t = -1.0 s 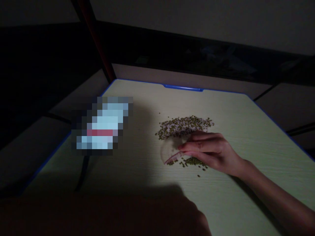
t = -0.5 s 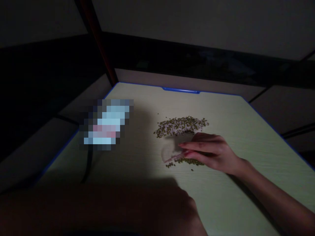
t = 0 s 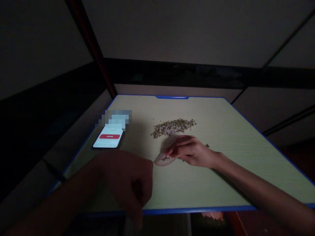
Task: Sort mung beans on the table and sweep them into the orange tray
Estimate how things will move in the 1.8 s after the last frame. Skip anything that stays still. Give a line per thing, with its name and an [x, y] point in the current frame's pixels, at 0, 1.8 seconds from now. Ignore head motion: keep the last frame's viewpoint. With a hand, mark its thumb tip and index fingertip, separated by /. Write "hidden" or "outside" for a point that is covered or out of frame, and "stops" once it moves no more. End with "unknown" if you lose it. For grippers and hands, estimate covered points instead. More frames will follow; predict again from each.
clear plastic protractor: [164, 158] [200, 162]
left hand: outside/[126, 209] [149, 168]/[138, 169]
right hand: [174, 155]/[172, 165] [222, 171]/[206, 168]

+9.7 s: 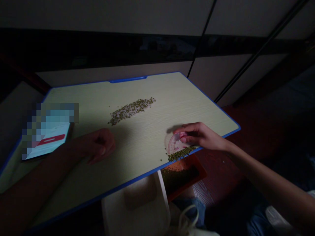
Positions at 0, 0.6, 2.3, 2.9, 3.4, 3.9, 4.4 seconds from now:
clear plastic protractor: [176, 144] [192, 127] [170, 149] [180, 141] [208, 135] [203, 130] [181, 128]
left hand: [107, 152]/[95, 160] [106, 152]/[95, 162] [109, 151]/[98, 158] [108, 154]/[98, 163] [170, 200]/[158, 207] [190, 190]/[195, 198] unknown
right hand: [181, 140]/[171, 137] [200, 128]/[197, 124] [174, 150]/[172, 144] [189, 146]/[190, 137] [214, 141]/[218, 132] [207, 134]/[208, 125] [187, 125]/[183, 121]

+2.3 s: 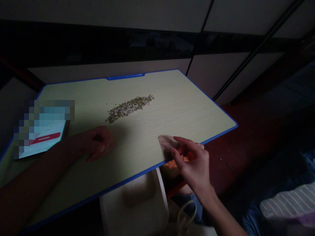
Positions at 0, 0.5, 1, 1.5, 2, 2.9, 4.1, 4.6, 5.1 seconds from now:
clear plastic protractor: [169, 147] [178, 139] [206, 133] [201, 127] [179, 126] [177, 146] [181, 142] [180, 141] [179, 145]
orange tray: [175, 176] [175, 176] [175, 176] [175, 176] [181, 177] [195, 181] hidden [185, 176] [183, 181]
small pile of green mung beans: hidden [179, 148] [178, 147] [178, 147] [178, 147] [181, 155] hidden [177, 179] [176, 188]
left hand: [106, 149]/[95, 156] [105, 152]/[95, 161] [168, 196]/[157, 204] [188, 187]/[193, 194] unknown
right hand: [172, 148]/[170, 141] [187, 144]/[188, 135] [212, 139]/[216, 129] [205, 131]/[207, 123] [186, 123]/[182, 118] [181, 140]/[173, 137] [185, 138]/[180, 132] [184, 137]/[179, 132] [182, 139]/[178, 135]

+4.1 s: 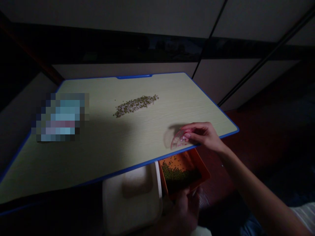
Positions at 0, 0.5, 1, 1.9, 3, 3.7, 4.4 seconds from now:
clear plastic protractor: [180, 140] [179, 139] [177, 142] [120, 89] [160, 90] [160, 92] [159, 93]
small pile of green mung beans: hidden [174, 175] [171, 181] hidden hidden hidden hidden
right hand: [184, 137]/[180, 131] [183, 136]/[179, 130] [181, 137]/[177, 133] [126, 88]/[124, 89] [163, 88]/[164, 88] [165, 89]/[164, 89] [164, 90]/[163, 91]

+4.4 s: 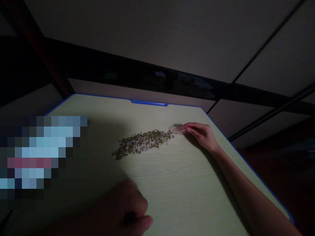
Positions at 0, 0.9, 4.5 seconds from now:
clear plastic protractor: [178, 130] [157, 144] [184, 139]
left hand: [142, 212]/[127, 230] [143, 218]/[125, 231] [139, 219]/[128, 231]
right hand: [185, 129]/[182, 128] [165, 143]/[159, 142] [190, 136]/[187, 131]

